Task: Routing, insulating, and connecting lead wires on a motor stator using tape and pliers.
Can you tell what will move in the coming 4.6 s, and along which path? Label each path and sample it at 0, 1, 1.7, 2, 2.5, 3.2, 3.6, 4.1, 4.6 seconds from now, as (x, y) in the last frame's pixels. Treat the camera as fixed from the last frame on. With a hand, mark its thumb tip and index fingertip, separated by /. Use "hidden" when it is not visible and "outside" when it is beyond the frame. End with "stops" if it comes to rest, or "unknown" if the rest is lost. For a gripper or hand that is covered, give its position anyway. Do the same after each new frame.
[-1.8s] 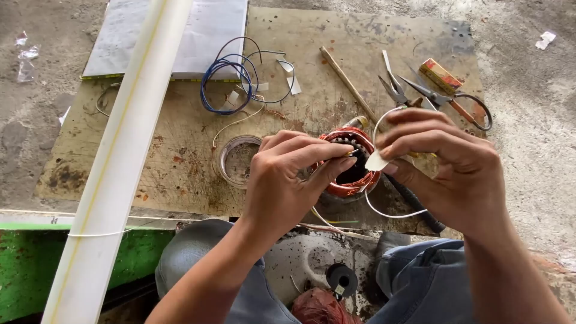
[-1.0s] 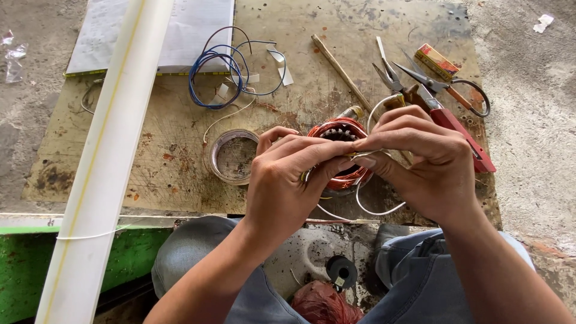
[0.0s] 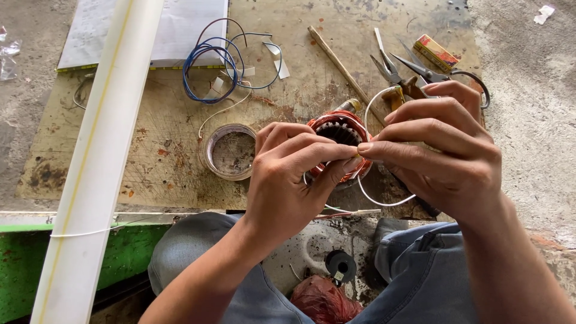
strip of masking tape: (361, 152) (365, 140) (368, 158) (369, 148) (371, 161) (374, 157) (374, 148) (378, 155) (370, 160)
yellow lead wire: hidden hidden (313, 257) (309, 256) (324, 237) (316, 255) (316, 249) (316, 242) (308, 250)
left hand: (357, 162)/(355, 152) (359, 158)/(358, 153) (361, 157)/(360, 158) (362, 163)/(359, 160) (364, 159)/(362, 158) (366, 163)/(365, 161) (361, 161)/(359, 157) stops
right hand: (373, 152)/(362, 149) (375, 156)/(378, 146) (374, 157)/(372, 153) (376, 158)/(376, 156) (383, 167)/(376, 165) (386, 152)/(378, 145) (385, 170)/(388, 151) (369, 162)/(376, 152) (373, 175)/(375, 165)

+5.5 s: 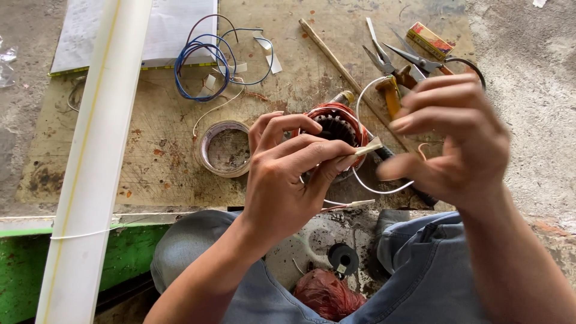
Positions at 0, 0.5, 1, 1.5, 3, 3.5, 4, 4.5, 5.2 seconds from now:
masking tape roll: (225, 148) (225, 148) (225, 148) (225, 148) (329, 123) (334, 119) (324, 130) (321, 132) (330, 144)
strip of masking tape: (369, 147) (354, 155) (361, 151) (357, 154) hidden hidden (329, 145) stops
yellow lead wire: hidden hidden (346, 155) (323, 154) hidden (303, 142) stops
left hand: (351, 157)/(352, 148) (346, 156)/(347, 151) (345, 158)/(344, 152) (312, 144)/(315, 129) (342, 164)/(358, 147) (351, 159)/(364, 136) (358, 164)/(361, 134) (354, 172)/(353, 144) (354, 186)/(352, 172)
right hand: (381, 178)/(406, 126) (359, 165)/(360, 147) (381, 173)/(354, 131) (357, 159)/(361, 148) (361, 165)/(394, 132) (364, 159)/(382, 145) (376, 142)/(393, 123) (387, 140)/(397, 119) (388, 150)/(381, 143)

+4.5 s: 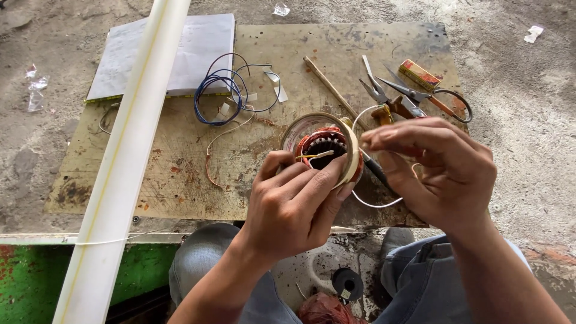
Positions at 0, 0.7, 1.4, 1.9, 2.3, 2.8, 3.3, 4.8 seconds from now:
masking tape roll: (320, 149) (326, 159) (311, 167) (299, 149) (311, 151) (338, 177) (236, 135) (242, 137)
strip of masking tape: hidden hidden (352, 173) (344, 179) (371, 189) (356, 211) (443, 110) (521, 128)
white lead wire with copper-colored end: (380, 206) (380, 206) (380, 206) (380, 206) (380, 206) (380, 206) (380, 206) (406, 167)
left hand: (348, 184)/(347, 160) (348, 197)/(346, 185) (329, 201)/(323, 185) (337, 183)/(318, 156) (334, 181)/(342, 151) (327, 198)/(347, 179) (253, 147)/(238, 124) (391, 173)/(389, 166)
right hand: (378, 159)/(385, 141) (377, 166)/(371, 160) (368, 173)/(373, 173) (367, 196)/(372, 188) (344, 189)/(354, 156) (364, 209)/(366, 208) (435, 199)/(447, 105) (507, 149)/(530, 127)

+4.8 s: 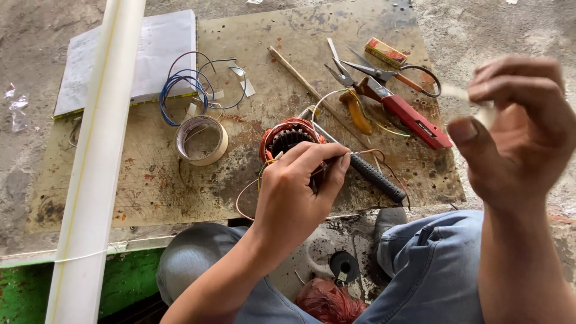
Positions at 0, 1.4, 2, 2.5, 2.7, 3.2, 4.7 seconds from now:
strip of masking tape: (468, 101) (360, 183) (361, 180) (359, 187) (355, 186) (359, 176) (356, 167)
white lead wire with copper-colored end: (362, 152) (375, 169) (382, 176) (371, 178) (357, 178) (353, 174) (369, 181)
left hand: (346, 160)/(346, 153) (353, 175)/(356, 164) (362, 190)/(354, 178) (352, 178)/(348, 180) (349, 178)/(346, 176) (347, 177)/(349, 169) (352, 188)/(349, 171)
right hand: (456, 124)/(478, 99) (362, 179)/(361, 165) (367, 172)/(362, 180) (377, 213)/(400, 196) (360, 186)/(367, 180) (364, 166)/(365, 161) (362, 191)/(387, 174)

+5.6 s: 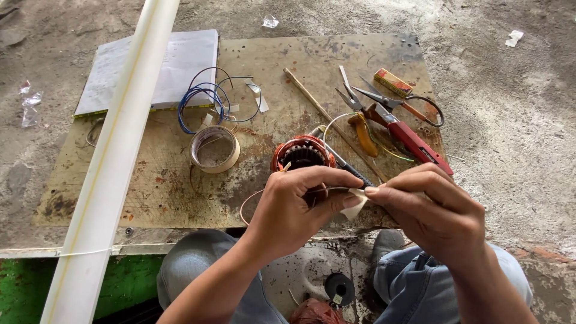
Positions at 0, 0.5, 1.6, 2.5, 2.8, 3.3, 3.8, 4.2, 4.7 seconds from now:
strip of masking tape: (356, 203) (358, 196) (363, 181) (363, 206) (360, 201) (351, 190) (357, 181) (367, 182) (363, 202)
white lead wire with copper-colored end: (347, 189) (365, 190) (366, 192) (362, 196) (359, 188) (366, 191) (372, 187) (382, 187) (356, 194)
left hand: (358, 201)/(359, 185) (350, 189)/(359, 188) (353, 192)/(351, 183) (346, 196)/(356, 187) (338, 184)/(352, 182) (340, 185)/(346, 186) (346, 186)/(343, 183) (347, 187)/(345, 184) (346, 189)/(351, 189)
right hand: (377, 200)/(370, 193) (373, 188)/(369, 185) (365, 196)/(372, 188) (367, 206)/(366, 191) (365, 198)/(363, 188) (358, 191)/(359, 185) (359, 201)/(388, 147) (361, 198)/(380, 148) (365, 199)/(355, 190)

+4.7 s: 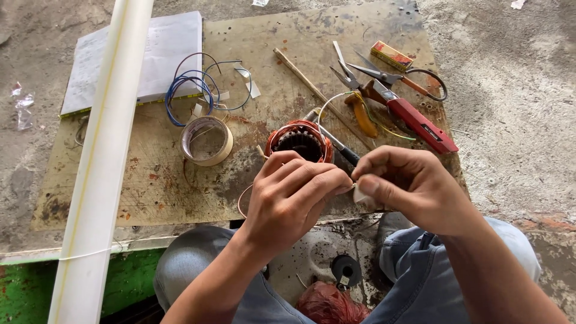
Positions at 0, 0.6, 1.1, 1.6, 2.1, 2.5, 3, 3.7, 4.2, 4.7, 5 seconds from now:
strip of masking tape: (362, 193) (350, 182) (355, 180) (358, 180) (355, 193) (355, 184) (356, 183) (353, 183) (352, 183) (355, 185) (357, 190)
white lead wire with copper-colored end: (354, 184) (354, 183) (360, 186) (374, 182) (352, 189) (359, 184) (367, 184) (359, 183) (355, 184) (360, 185) (360, 189)
left hand: (343, 180)/(348, 180) (340, 176)/(344, 178) (335, 178)/(343, 180) (337, 175)/(338, 176) (343, 182)/(346, 183) (345, 178)/(346, 179) (339, 178)/(342, 179) (338, 175)/(342, 173) (339, 181)/(345, 178) (351, 189)/(351, 181) (349, 188)/(349, 184)
right hand: (365, 189)/(354, 179) (356, 181)/(357, 173) (357, 192)/(355, 135) (387, 186)/(372, 141) (357, 202)/(354, 195) (359, 189)/(356, 177) (353, 197)/(350, 167) (356, 192)/(346, 174) (360, 183)/(356, 176) (361, 187)/(362, 181) (364, 191)/(361, 184)

